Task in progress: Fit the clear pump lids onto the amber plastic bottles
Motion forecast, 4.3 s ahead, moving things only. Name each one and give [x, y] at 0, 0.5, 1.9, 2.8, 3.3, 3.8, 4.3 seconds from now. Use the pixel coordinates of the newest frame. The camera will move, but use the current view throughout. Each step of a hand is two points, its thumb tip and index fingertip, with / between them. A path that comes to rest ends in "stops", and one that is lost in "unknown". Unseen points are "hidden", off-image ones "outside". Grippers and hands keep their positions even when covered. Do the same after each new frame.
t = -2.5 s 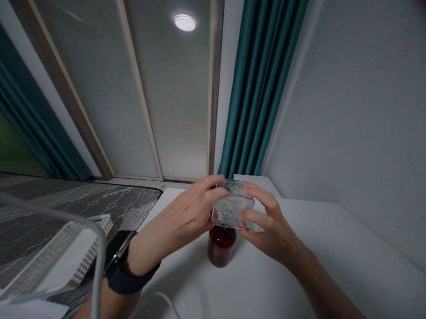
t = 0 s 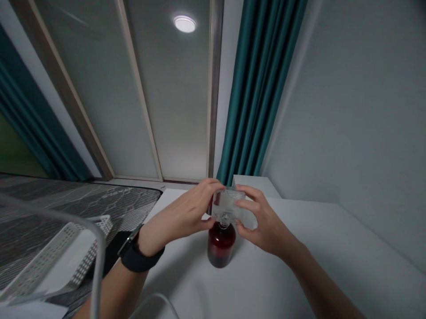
clear square bottle: [228, 204] [228, 200] [191, 226] [210, 250] [223, 261] [223, 262] [223, 266]
amber plastic bottle: [221, 245] [221, 245] [220, 240] [226, 222] stops
clear pump lid: hidden hidden [255, 229] [255, 229] [257, 229] [257, 229] [243, 237]
left hand: [213, 215]/[229, 192] [217, 212]/[227, 183] [184, 234]/[188, 211] [200, 263]/[207, 236] [207, 277]/[220, 244] [209, 274]/[217, 245] [212, 278]/[218, 248]
right hand: [241, 217]/[233, 204] [237, 212]/[235, 191] [223, 241]/[226, 215] [263, 218]/[260, 208] [253, 223]/[251, 219] [258, 217]/[255, 215] [241, 237]/[239, 230]

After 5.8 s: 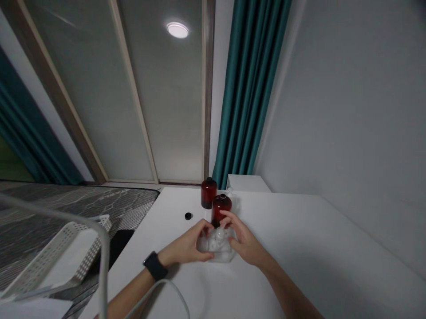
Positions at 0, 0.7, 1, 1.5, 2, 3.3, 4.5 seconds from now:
left hand: [210, 257]/[213, 234] [210, 255]/[213, 233] [209, 255]/[213, 232] [210, 255]/[213, 234] [208, 255]/[213, 234] [207, 256]/[212, 234] [204, 249]/[207, 228]
right hand: [227, 239]/[220, 214] [223, 243]/[217, 216] [223, 243]/[216, 216] [221, 242]/[219, 213] [219, 241]/[218, 214] [217, 240]/[214, 216] [214, 256]/[207, 223]

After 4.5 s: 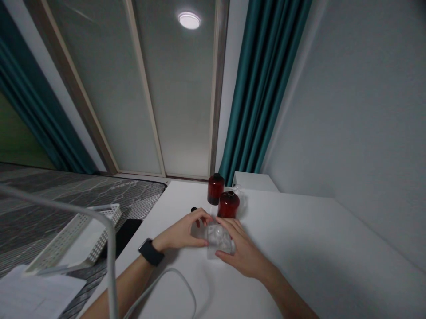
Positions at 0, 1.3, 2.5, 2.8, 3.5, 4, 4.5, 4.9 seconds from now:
clear square bottle: [218, 241] [262, 215] stops
amber plastic bottle: [228, 207] [228, 207] [228, 207] [228, 207] [228, 207] [228, 208] [223, 214] [219, 220]
clear pump lid: [219, 232] [263, 206] stops
black bottle cap: [194, 209] [194, 209] [210, 218] [223, 228] [241, 220] [235, 227] [235, 231] [236, 236]
left hand: [209, 245]/[213, 225] [197, 216]/[195, 207] [211, 223]/[212, 215] [223, 234]/[226, 223] [215, 223]/[220, 207] [216, 227]/[220, 202] [208, 220]/[218, 211] [211, 221]/[214, 209]
right hand: [219, 252]/[213, 219] [259, 217]/[267, 193] [250, 220]/[246, 211] [230, 228]/[225, 226] [242, 217]/[244, 200] [235, 224]/[239, 201] [235, 229]/[234, 205] [234, 232]/[229, 211]

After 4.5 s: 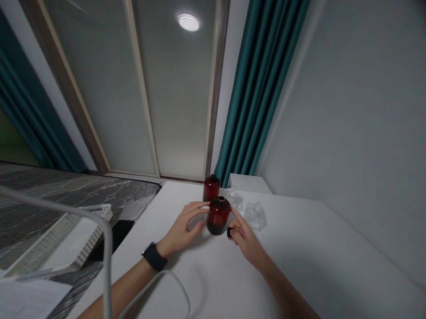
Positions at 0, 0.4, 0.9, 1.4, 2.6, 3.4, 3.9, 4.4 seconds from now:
amber plastic bottle: [218, 215] [214, 221] [215, 227] [218, 233] stops
black bottle cap: [230, 232] [230, 237] [235, 226] [226, 212] [223, 216] stops
left hand: [204, 221]/[213, 212] [207, 222]/[210, 210] [209, 227]/[213, 215] [213, 235]/[217, 221] [213, 235]/[221, 217] stops
right hand: [230, 230]/[229, 206] [228, 233]/[224, 212] [234, 227]/[231, 217] [230, 215]/[226, 211] [226, 223]/[229, 220] [225, 224]/[230, 207] stops

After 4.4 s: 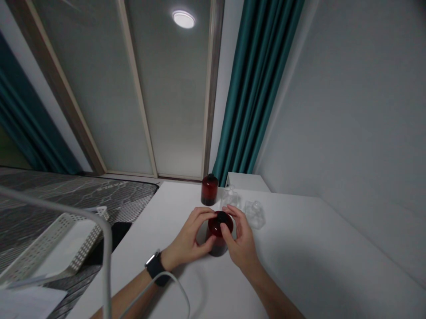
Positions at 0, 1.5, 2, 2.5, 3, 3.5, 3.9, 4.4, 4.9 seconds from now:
amber plastic bottle: [219, 234] [220, 236] [219, 232] [220, 231] [220, 231] [221, 230] [212, 230] [199, 221] [194, 221]
black bottle cap: [222, 216] [223, 216] [222, 214] [223, 213] [224, 213] [224, 213] [214, 212] [202, 203] [196, 203]
left hand: [212, 236]/[219, 217] [224, 219]/[219, 216] [225, 218]/[218, 217] [227, 220]/[219, 217] [225, 219]/[222, 215] [222, 218]/[226, 211] [215, 216]/[218, 210] [205, 205]/[199, 202] [192, 204]/[196, 200]
right hand: [224, 224]/[226, 207] [219, 237]/[225, 204] [219, 238]/[224, 202] [221, 237]/[223, 200] [218, 234]/[226, 201] [218, 230]/[232, 201] [222, 226]/[225, 204] [224, 223]/[222, 211] [206, 240]/[210, 214]

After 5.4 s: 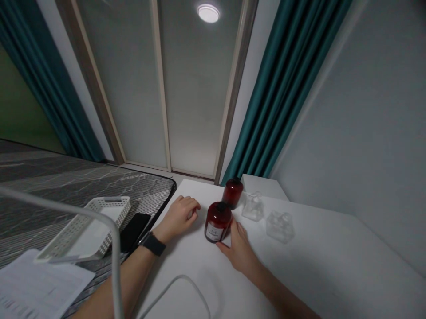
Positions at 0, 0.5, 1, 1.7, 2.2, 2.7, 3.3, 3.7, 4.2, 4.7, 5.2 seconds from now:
amber plastic bottle: [218, 222] [200, 194] [192, 179] [189, 174] stops
amber plastic bottle: [232, 193] [232, 193] [232, 193] [232, 193] [232, 193] [232, 193] [232, 193] [232, 193] [232, 193] [232, 193] [231, 212]
black bottle cap: [222, 206] [201, 180] [193, 166] [190, 162] stops
left hand: [195, 213]/[200, 214] [179, 200]/[181, 194] [181, 201]/[182, 192] [183, 203]/[185, 194] [183, 202]/[185, 195] [189, 202]/[192, 199] [210, 221]/[216, 219] [212, 226]/[219, 218] [226, 195]/[228, 190] [237, 182]/[237, 179] [237, 199]/[238, 195]
right hand: [221, 241]/[226, 211] [202, 210]/[210, 187] [194, 193]/[203, 174] [191, 189]/[199, 172] [194, 191]/[200, 173] [204, 209]/[204, 189] [245, 240]/[236, 228] [242, 245]/[232, 233] [243, 248]/[232, 235] [243, 248]/[232, 234] [249, 234]/[238, 227]

